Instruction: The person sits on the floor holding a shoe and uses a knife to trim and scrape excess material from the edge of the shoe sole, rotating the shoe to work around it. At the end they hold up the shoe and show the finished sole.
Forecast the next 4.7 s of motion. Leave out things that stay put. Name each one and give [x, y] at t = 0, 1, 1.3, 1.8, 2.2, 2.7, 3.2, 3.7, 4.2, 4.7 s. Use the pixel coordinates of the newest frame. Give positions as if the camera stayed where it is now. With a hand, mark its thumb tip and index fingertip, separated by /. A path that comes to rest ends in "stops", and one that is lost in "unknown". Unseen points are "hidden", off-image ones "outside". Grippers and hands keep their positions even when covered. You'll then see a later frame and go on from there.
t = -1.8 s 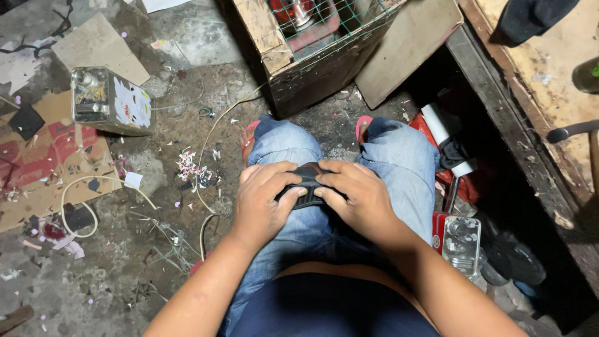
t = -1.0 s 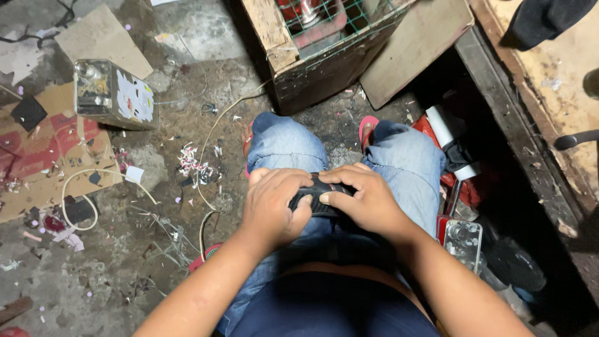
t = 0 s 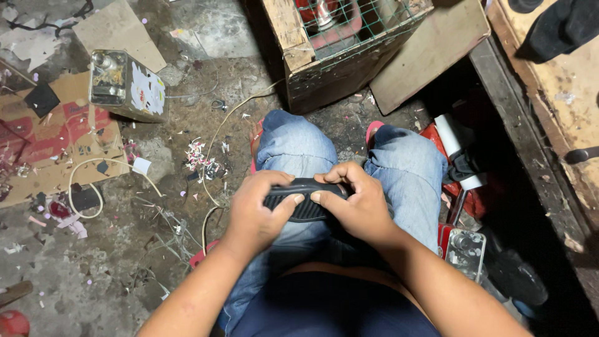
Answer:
black shoe with brown strap on a wooden last: [303, 197] [401, 176] [410, 178] [387, 177] [385, 184] [346, 177] [341, 175] [323, 180] [332, 182] [339, 181]
left hand: [295, 198]/[283, 181] [407, 196]/[405, 149] [412, 200]/[414, 154] [392, 197]/[395, 156] [389, 204]/[393, 162] [342, 193]/[340, 156] [340, 180]/[337, 160] [312, 181]/[310, 168] [309, 183]/[316, 167] [312, 183]/[310, 174]
right hand: [318, 197]/[330, 180] [410, 191]/[418, 164] [417, 194]/[433, 178] [397, 190]/[406, 169] [391, 197]/[405, 182] [355, 193]/[361, 169] [348, 185]/[358, 174] [323, 187]/[332, 166] [324, 188]/[330, 174] [333, 191]/[332, 170]

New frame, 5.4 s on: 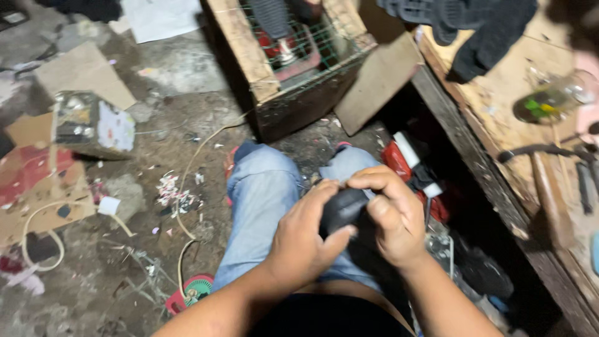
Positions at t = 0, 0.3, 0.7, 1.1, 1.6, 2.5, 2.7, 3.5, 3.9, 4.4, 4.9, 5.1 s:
black shoe with brown strap on a wooden last: [343, 208] [368, 207] [323, 197] [307, 189] [301, 189] [301, 189] [299, 189] [314, 188] [317, 176] stops
cobbler's hammer with wooden handle: [545, 175] [545, 175] [545, 175] [545, 175] [545, 175] [545, 175] [545, 175] [545, 175] [540, 174] [382, 188] [328, 180] [444, 199]
left hand: [349, 226]/[335, 184] [375, 237]/[359, 182] [283, 230]/[277, 182] [286, 215]/[279, 176] [285, 217]/[274, 182] [280, 209]/[274, 180] [286, 211]/[273, 180] [274, 192]/[272, 176] [273, 171]/[274, 163] [282, 170]/[278, 161] stops
right hand: [373, 200]/[358, 188] [417, 162]/[395, 186] [396, 161]/[379, 171] [349, 141]/[361, 160] [294, 208]/[296, 193] [299, 201]/[306, 176] [295, 210]/[290, 188] [361, 195]/[370, 167] [532, 219]/[559, 207] [369, 228]/[383, 208] [348, 224]/[362, 202] [379, 209]/[389, 202]

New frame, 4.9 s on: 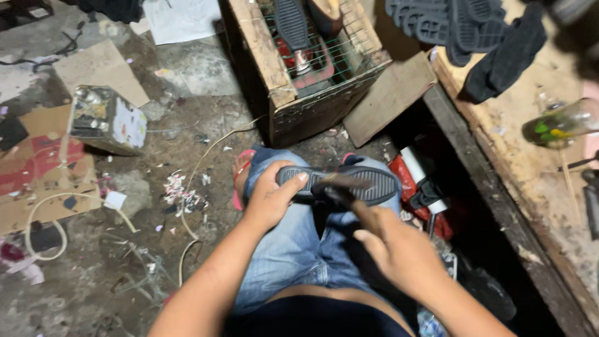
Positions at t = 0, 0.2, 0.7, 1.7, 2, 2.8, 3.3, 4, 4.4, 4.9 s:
black shoe with brown strap on a wooden last: [335, 185] [335, 186] [334, 184] [337, 186] [335, 182] [296, 211] [296, 207] [299, 207] [298, 208] [296, 204]
cobbler's hammer with wooden handle: [348, 195] [466, 222] [442, 202] [354, 184] [439, 203] [340, 195] [336, 179] [318, 154] [340, 173] [337, 164]
left hand: [304, 178]/[299, 171] [301, 177]/[299, 173] [298, 173]/[296, 169] [303, 188]/[293, 156] [306, 192]/[302, 155] [283, 179]/[287, 163] [296, 175]/[294, 162] [301, 182]/[297, 164] [299, 184]/[300, 164] [296, 172]/[293, 157]
right hand: [363, 238]/[377, 218] [396, 226]/[405, 220] [413, 245]/[419, 235] [353, 234]/[361, 228] [420, 215]/[412, 209] [340, 208]/[342, 220] [325, 210]/[338, 210] [321, 190]/[330, 189] [334, 191]/[338, 198] [328, 185]/[337, 195]

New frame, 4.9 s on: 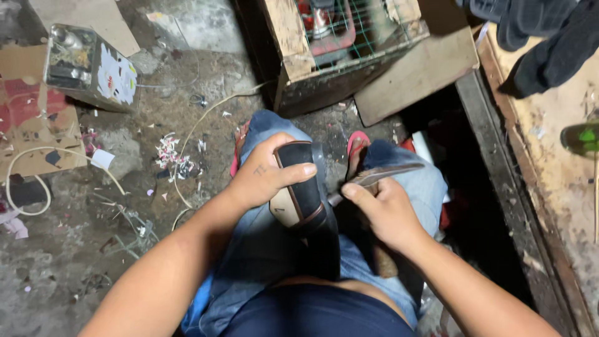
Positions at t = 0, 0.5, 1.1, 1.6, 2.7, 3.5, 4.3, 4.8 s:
black shoe with brown strap on a wooden last: [309, 206] [315, 210] [320, 205] [320, 187] [288, 184] [284, 124] [294, 127] [287, 144]
cobbler's hammer with wooden handle: [373, 185] [389, 202] [372, 171] [432, 208] [365, 226] [360, 201] [352, 159] [353, 196]
left hand: [312, 172]/[309, 152] [319, 175]/[315, 155] [325, 182]/[322, 158] [332, 222]/[321, 153] [277, 186]/[284, 171] [294, 147]/[263, 104] [300, 155]/[270, 110] [294, 159]/[253, 123]
right hand: [346, 188]/[354, 198] [363, 209]/[369, 209] [359, 167]/[362, 180] [400, 212]/[413, 215] [324, 226]/[343, 230] [327, 205]/[340, 213] [315, 165]/[328, 175] [316, 207]/[326, 179]

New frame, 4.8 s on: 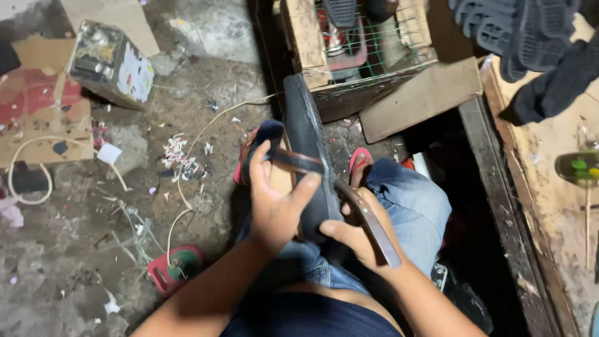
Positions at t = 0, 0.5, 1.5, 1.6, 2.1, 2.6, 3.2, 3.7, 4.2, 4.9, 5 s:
black shoe with brown strap on a wooden last: [306, 164] [335, 230] [334, 216] [334, 220] [329, 217] [332, 220] [322, 213] [323, 207] [328, 207] [320, 200] [318, 203]
cobbler's hammer with wooden handle: [367, 220] [429, 278] [390, 203] [377, 193] [385, 202] [394, 191] [384, 215] [393, 171] [396, 164] [376, 145] [379, 132]
left hand: [313, 179]/[275, 141] [337, 174]/[339, 170] [323, 164]/[336, 170] [329, 168]/[338, 171] [319, 146]/[337, 163] [333, 153]/[345, 159] [325, 139]/[335, 145] [332, 137]/[338, 139] [327, 133]/[339, 143] [321, 129]/[333, 145] [321, 130]/[333, 144]
right hand: [329, 228]/[340, 201] [404, 284]/[403, 281] [359, 208]/[364, 212] [354, 211]/[364, 211] [363, 206]/[366, 209] [358, 203]/[371, 200] [360, 217]/[366, 216] [361, 178]/[374, 183] [364, 179]/[373, 183] [357, 143]/[361, 151] [351, 143]/[358, 147]

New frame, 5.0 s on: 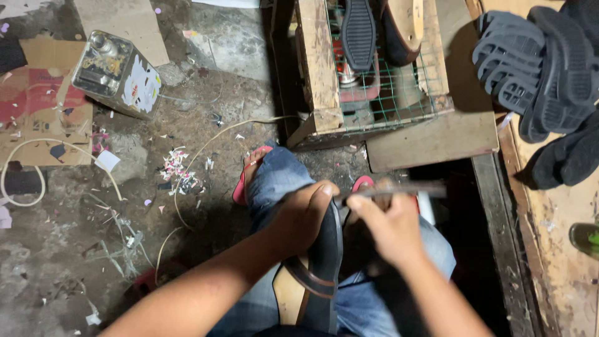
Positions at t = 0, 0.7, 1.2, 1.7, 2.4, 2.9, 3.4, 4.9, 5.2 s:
black shoe with brown strap on a wooden last: [314, 267] [332, 275] [321, 274] [301, 286] [287, 220] [292, 211] [292, 210] [350, 250] [348, 249]
cobbler's hammer with wooden handle: [386, 194] outside [434, 295] outside [368, 291] [374, 286] [374, 267] [455, 310] [438, 286]
left hand: [323, 188]/[335, 199] [363, 311]/[385, 254] [348, 308]/[363, 261] [281, 323]/[255, 239] [293, 220]/[301, 201] [296, 215]/[303, 196] [296, 219]/[307, 199] [346, 209]/[332, 184] [346, 210]/[330, 181]
right hand: [354, 202]/[361, 205] [385, 326]/[405, 329] [388, 304]/[396, 301] [348, 336]/[358, 329] [327, 297]/[332, 292] [335, 281]/[343, 284] [331, 275]/[340, 278] [441, 303]/[438, 289] [404, 289]/[410, 284]

